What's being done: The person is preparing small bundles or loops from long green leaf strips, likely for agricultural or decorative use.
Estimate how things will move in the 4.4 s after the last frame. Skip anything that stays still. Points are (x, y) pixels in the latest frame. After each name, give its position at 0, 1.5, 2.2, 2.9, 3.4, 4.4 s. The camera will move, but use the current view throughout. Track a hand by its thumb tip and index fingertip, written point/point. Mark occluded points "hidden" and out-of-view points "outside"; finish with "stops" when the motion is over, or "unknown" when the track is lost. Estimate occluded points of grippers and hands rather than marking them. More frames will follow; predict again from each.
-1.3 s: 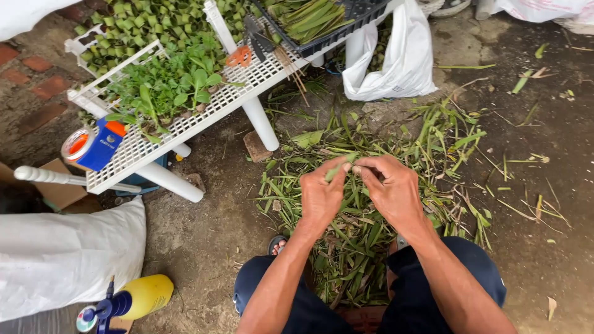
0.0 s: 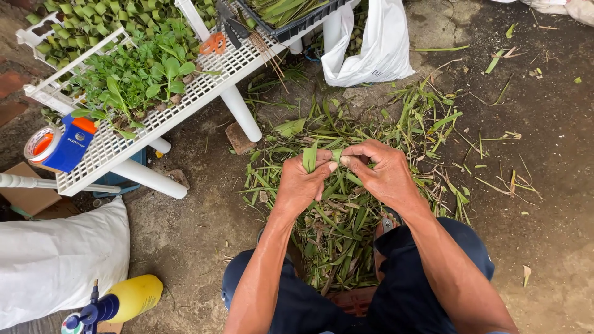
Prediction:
green leaf strip: (336, 155) (286, 82) (216, 39) hidden hidden hidden
green leaf strip: hidden hidden hidden (293, 122) (321, 156) (329, 153)
green leaf strip: (309, 159) (263, 96) (192, 59) (284, 129) (307, 145) (300, 156)
left hand: (335, 168)/(334, 159) (286, 88)/(283, 89) (207, 42)/(209, 58) (292, 111)/(295, 103) (327, 145)/(329, 148) (324, 157)/(307, 132)
right hand: (345, 159)/(339, 154) (355, 110)/(351, 112) (345, 106)/(341, 106) (353, 135)/(344, 135) (338, 131)/(335, 114) (339, 160)/(336, 151)

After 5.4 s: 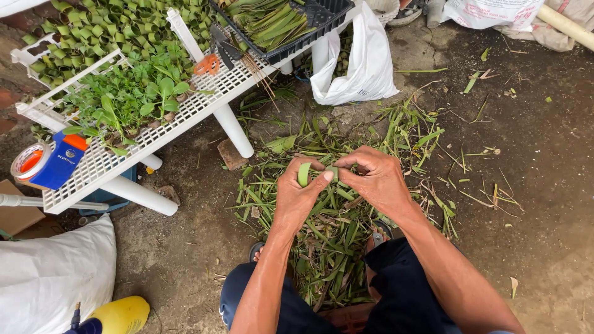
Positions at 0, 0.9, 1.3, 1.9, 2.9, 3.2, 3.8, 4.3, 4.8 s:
green leaf strip: (332, 173) (318, 161) (322, 161) (327, 160) (330, 169) (330, 172) (333, 162) (311, 150) outside
green leaf strip: (303, 173) (288, 172) (296, 176) (312, 183) (301, 174) (303, 176) (322, 182) (300, 175) (164, 44)
left hand: (331, 171)/(325, 166) (318, 166)/(313, 159) (323, 166)/(316, 157) (324, 170)/(326, 162) (327, 178)/(324, 168) (327, 180)/(326, 172) (328, 170)/(333, 166) (309, 162)/(312, 158) (157, 15)/(160, 15)

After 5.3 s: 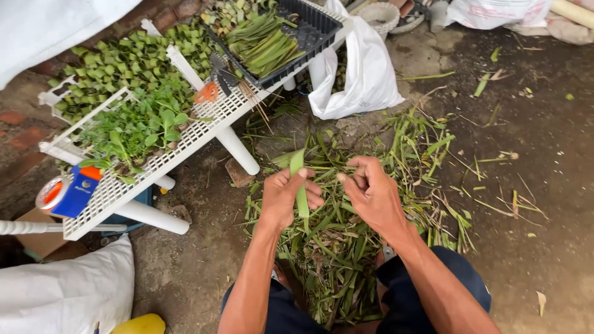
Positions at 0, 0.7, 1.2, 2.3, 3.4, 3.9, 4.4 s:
green leaf strip: (300, 183) (323, 204) (322, 201) (321, 202) (305, 180) (314, 181) (322, 189)
left hand: (305, 172)/(315, 174) (323, 216)/(324, 212) (316, 198)/(314, 182) (322, 204)/(320, 203) (304, 185)/(302, 174) (309, 190)/(313, 181) (310, 199)/(319, 193)
right hand: (346, 178)/(351, 170) (335, 187)/(328, 184) (325, 206)/(325, 199) (326, 198)/(325, 192) (322, 191)/(318, 180) (315, 195)/(315, 183) (323, 201)/(324, 193)

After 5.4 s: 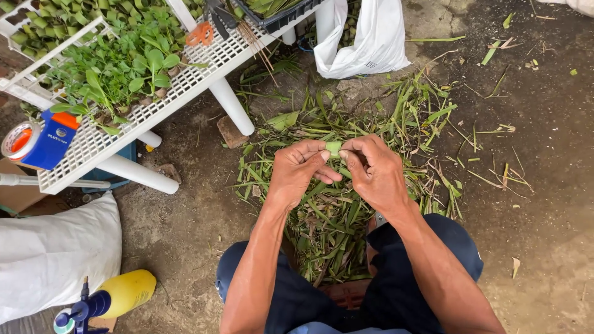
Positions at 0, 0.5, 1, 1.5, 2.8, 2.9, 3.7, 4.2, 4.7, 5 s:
green leaf strip: (333, 148) (328, 149) (328, 151) (330, 151) (327, 145) (326, 146) (330, 146) (337, 141) outside outside
left hand: (328, 154)/(332, 146) (323, 154)/(328, 147) (323, 155)/(329, 148) (324, 158)/(328, 150) (321, 151)/(327, 144) (320, 153)/(327, 144) (326, 156)/(329, 147) (332, 149)/(337, 144) outside outside
right hand: (347, 153)/(343, 150) (340, 151)/(338, 149) (338, 152)/(337, 151) (344, 156)/(341, 153) (337, 147)/(334, 144) (335, 148)/(332, 145) (344, 152)/(339, 146) (346, 142)/(343, 139) (323, 155)/(314, 146) (318, 154)/(318, 142)

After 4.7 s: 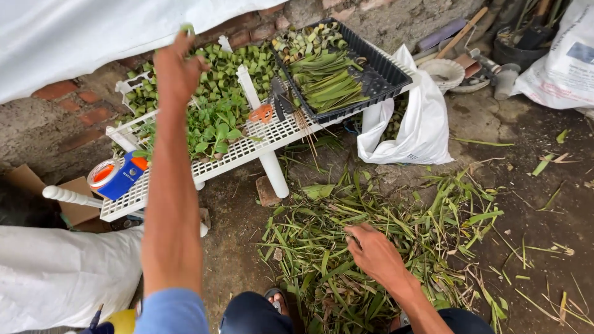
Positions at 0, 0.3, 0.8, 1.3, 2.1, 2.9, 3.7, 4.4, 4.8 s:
green leaf strip: (187, 29) (168, 16) hidden hidden hidden hidden hidden hidden hidden
left hand: (200, 61)/(191, 34) (190, 46)/(171, 19) (198, 55)/(187, 42) (294, 125)/(294, 130) (293, 121)/(289, 113) (294, 120)/(296, 121) (301, 150)/(302, 156) (320, 163)/(321, 163) (316, 168)/(315, 167)
right hand: (351, 241)/(343, 230) (346, 239)/(348, 225) (354, 260)/(357, 258) (349, 275)/(350, 265) (393, 331)/(391, 305) outside/(378, 311) (380, 319)/(382, 301) (366, 270)/(371, 262) (349, 250)/(353, 242)

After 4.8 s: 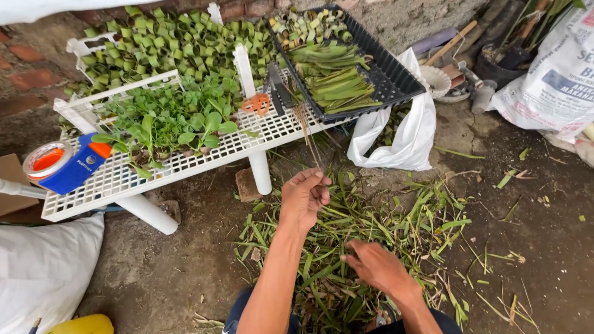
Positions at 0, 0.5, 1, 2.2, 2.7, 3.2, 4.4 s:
thin brown stick: (313, 153) (300, 159) (305, 156) (305, 154) (310, 146) (297, 141) (297, 138)
thin brown stick: hidden (332, 139) (322, 138) (325, 149) (326, 143) (315, 123) (306, 118)
left hand: (324, 174)/(323, 172) (310, 184)/(313, 183) (311, 181)/(315, 180) (308, 180)/(311, 178) (311, 167)/(313, 165) (297, 158)/(298, 155) (298, 154)/(302, 151)
right hand: (345, 260)/(348, 250) (342, 197)/(353, 192) (336, 149)/(337, 151) (335, 177)/(333, 186) (333, 165)/(333, 177) (327, 138)/(326, 136) (313, 135)/(321, 134)

